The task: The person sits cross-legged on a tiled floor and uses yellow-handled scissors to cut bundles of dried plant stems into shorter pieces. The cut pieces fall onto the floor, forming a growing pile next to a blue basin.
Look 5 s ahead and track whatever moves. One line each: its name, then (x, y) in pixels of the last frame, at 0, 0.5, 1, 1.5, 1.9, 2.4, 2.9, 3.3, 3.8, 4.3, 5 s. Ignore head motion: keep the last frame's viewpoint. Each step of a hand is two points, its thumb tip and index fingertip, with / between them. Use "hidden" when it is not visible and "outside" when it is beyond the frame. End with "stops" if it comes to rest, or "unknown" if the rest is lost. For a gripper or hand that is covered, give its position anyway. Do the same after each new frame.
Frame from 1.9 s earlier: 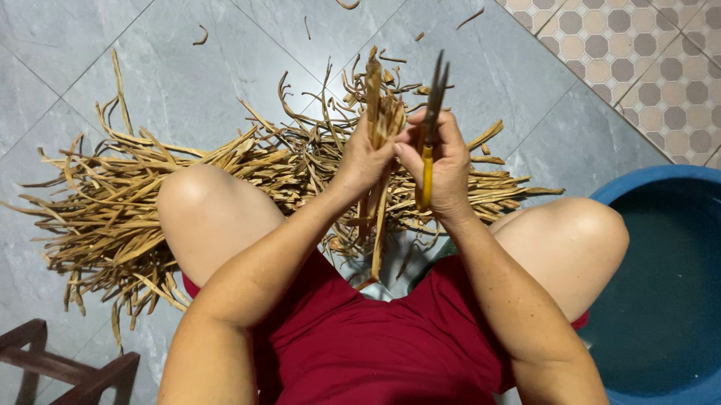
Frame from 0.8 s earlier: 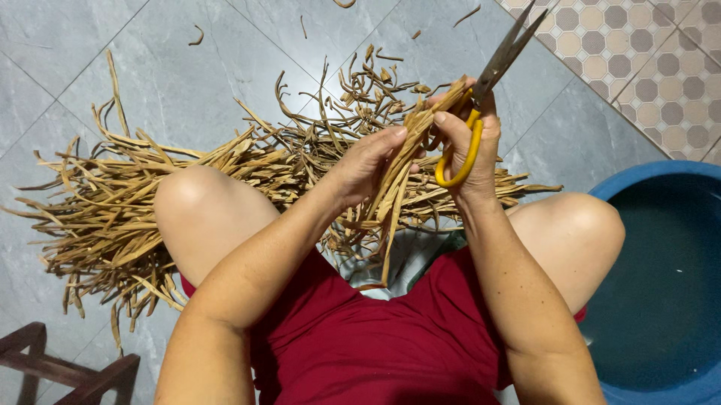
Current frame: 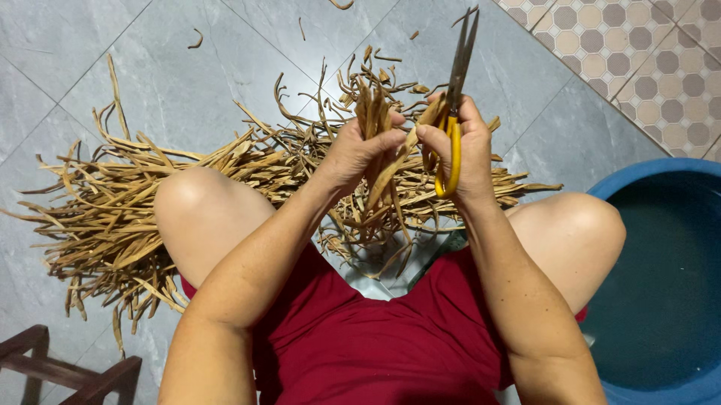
yellow-handled scissors: (453, 115) (432, 133) (413, 143) (432, 131) (420, 146) (421, 142) (417, 140) (426, 124) (480, 119) (558, 100) (536, 105)
bundle of thin dried stems: (377, 158) (367, 145) (369, 142) (370, 150) (351, 150) (351, 151) (350, 150) (365, 139) (446, 114) (457, 117) (250, 47)
left hand: (397, 135)/(398, 124) (383, 113)/(384, 114) (387, 104)/(387, 105) (386, 109)/(390, 113) (360, 117)/(354, 103) (368, 119)/(356, 97) (367, 120)/(357, 99) (388, 96)/(382, 89) (441, 178)/(428, 92) (443, 173)/(449, 180) (203, 28)/(208, 7)
right hand: (421, 128)/(432, 103) (398, 141)/(422, 102) (383, 154)/(403, 125) (403, 136)/(413, 122) (392, 163)/(414, 119) (394, 155)/(410, 131) (393, 153)/(413, 129) (390, 151)/(411, 111) (442, 104)/(466, 75) (553, 78)/(570, 53) (506, 111)/(528, 79)

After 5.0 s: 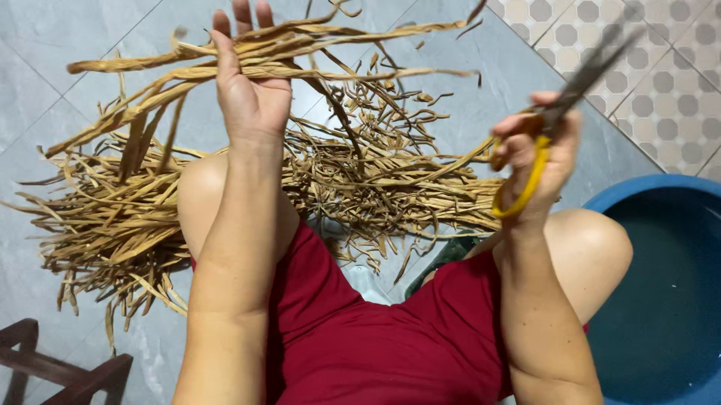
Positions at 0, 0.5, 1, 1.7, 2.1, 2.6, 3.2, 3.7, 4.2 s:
yellow-handled scissors: (545, 129) (427, 149) (446, 146) (451, 140) (412, 158) (418, 149) (438, 139) (418, 166) (407, 155)
bundle of thin dried stems: (257, 56) (276, 66) (273, 62) (263, 63) (256, 64) (263, 70) (264, 72) (225, 61) (251, 69)
left hand: (210, 36)/(217, 14) (260, 39)/(277, 20) (234, 36)/(248, 20) (225, 40)/(234, 27) (215, 41)/(222, 24) (233, 41)/(243, 29) (238, 41)/(249, 32) (176, 41)/(181, 24) (215, 45)/(222, 32)
right hand: (515, 134)/(537, 103) (400, 162)/(410, 132) (423, 149)/(423, 138) (439, 138)/(428, 140) (407, 158)/(395, 155) (409, 147)/(401, 142) (421, 134)/(420, 142) (400, 162)/(401, 153) (393, 149)/(389, 156)

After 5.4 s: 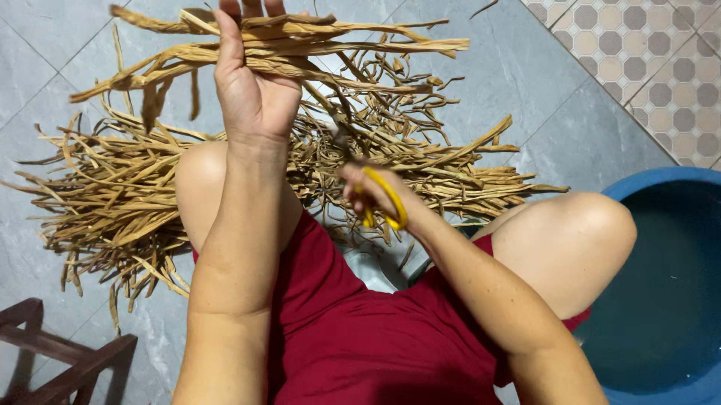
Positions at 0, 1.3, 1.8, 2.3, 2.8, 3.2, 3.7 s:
yellow-handled scissors: (365, 175) (386, 141) (367, 151) (352, 149) (362, 131) (428, 106) (381, 122)
bundle of thin dried stems: (261, 49) (208, 42) (187, 37) (202, 39) (237, 48) (214, 52) (304, 82)
left hand: (217, 23)/(227, 4) (145, 13)/(150, 1) (121, 9)/outside (148, 11)/outside (192, 18)/(201, 2) (182, 19)/(204, 3) (357, 82)/(375, 78)
right hand: (349, 174)/(349, 176) (371, 149)/(394, 145) (364, 152)/(357, 161) (360, 147)/(336, 163) (368, 118)/(349, 149) (423, 89)/(412, 104) (366, 143)/(391, 123)

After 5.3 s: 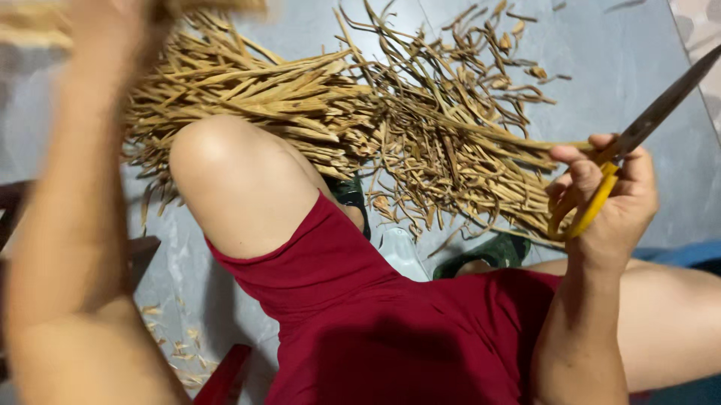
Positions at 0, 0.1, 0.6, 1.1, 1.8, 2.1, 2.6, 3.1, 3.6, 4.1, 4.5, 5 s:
yellow-handled scissors: (614, 158) (619, 158) outside outside outside outside outside outside (662, 129) (677, 136) (700, 134) (639, 128)
bundle of thin dried stems: (113, 17) (186, 74) hidden hidden hidden hidden hidden hidden hidden hidden hidden hidden
bundle of thick dried stems: (473, 133) (473, 133) (473, 133) (473, 133) (459, 136) (499, 98) (532, 119) (539, 115) (536, 108) (529, 115) (531, 123) (524, 125)
left hand: (198, 34)/(165, 7) (242, 78)/(217, 50) (248, 80)/(232, 36) (514, 109)/(529, 87) (524, 143)/(533, 132) (605, 104)/(599, 104) (666, 168)/(682, 126) (594, 163)/(609, 138) (572, 163)/(589, 143) (577, 163)/(585, 151) (559, 170)/(568, 155) (568, 178)/(566, 152)
right hand: (580, 155)/(596, 147) (589, 155)/(604, 146) outside outside outside outside outside (715, 139)/outside (652, 123)/(655, 102) (646, 131)/(655, 118) (662, 133)/(659, 115) (595, 136)/(624, 106)

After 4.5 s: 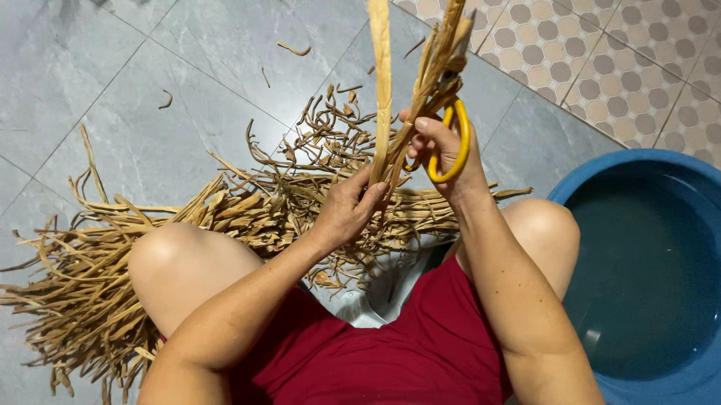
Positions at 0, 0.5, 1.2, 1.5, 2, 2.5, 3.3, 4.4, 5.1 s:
yellow-handled scissors: (451, 107) (410, 125) (396, 134) (403, 131) (423, 120) (449, 108) (393, 160) (429, 127) (415, 143)
bundle of thick dried stems: (392, 149) (387, 153) (361, 149) (361, 156) (362, 166) (370, 176) (349, 153) (368, 166) (360, 158)
left hand: (384, 187)/(386, 170) (390, 190)/(382, 169) (359, 139)/(370, 143) (376, 147)/(389, 147) (381, 162)/(394, 158) (390, 177)/(395, 178) (364, 135)/(359, 133) (391, 160)/(391, 150) (371, 143)/(376, 135)
right hand: (422, 121)/(418, 108) (381, 148)/(390, 115) (376, 152)/(388, 120) (384, 146)/(393, 116) (406, 130)/(409, 111) (419, 123)/(430, 98) (366, 174)/(386, 138) (402, 140)/(415, 115) (387, 159)/(412, 119)

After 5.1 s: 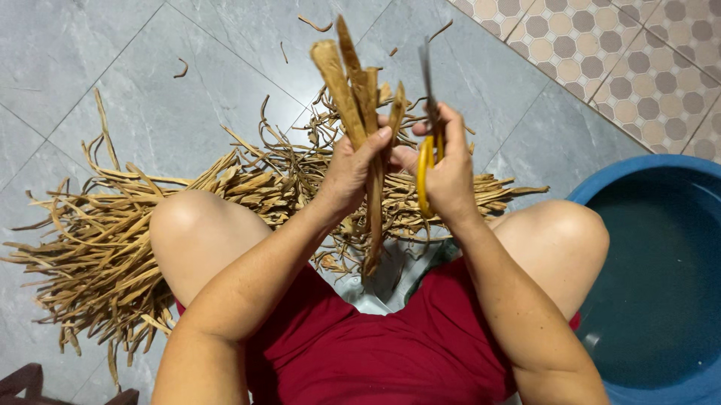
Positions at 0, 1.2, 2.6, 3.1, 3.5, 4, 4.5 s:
yellow-handled scissors: (430, 135) (405, 149) (453, 116) (410, 141) stops
bundle of thick dried stems: (370, 146) (365, 142) (385, 157) (360, 136) (367, 140) (366, 140) (367, 147)
left hand: (383, 131)/(389, 123) (381, 126)/(387, 128) (408, 149)/(412, 139) (382, 119)/(374, 101) (389, 125)/(380, 107) (389, 127)/(375, 93) (393, 134)/(381, 98)
right hand: (399, 149)/(430, 108) (378, 157)/(394, 128) (430, 131)/(436, 98) (383, 161)/(412, 113) (374, 160)/(410, 114) (373, 160)/(408, 116) (382, 154)/(405, 135)

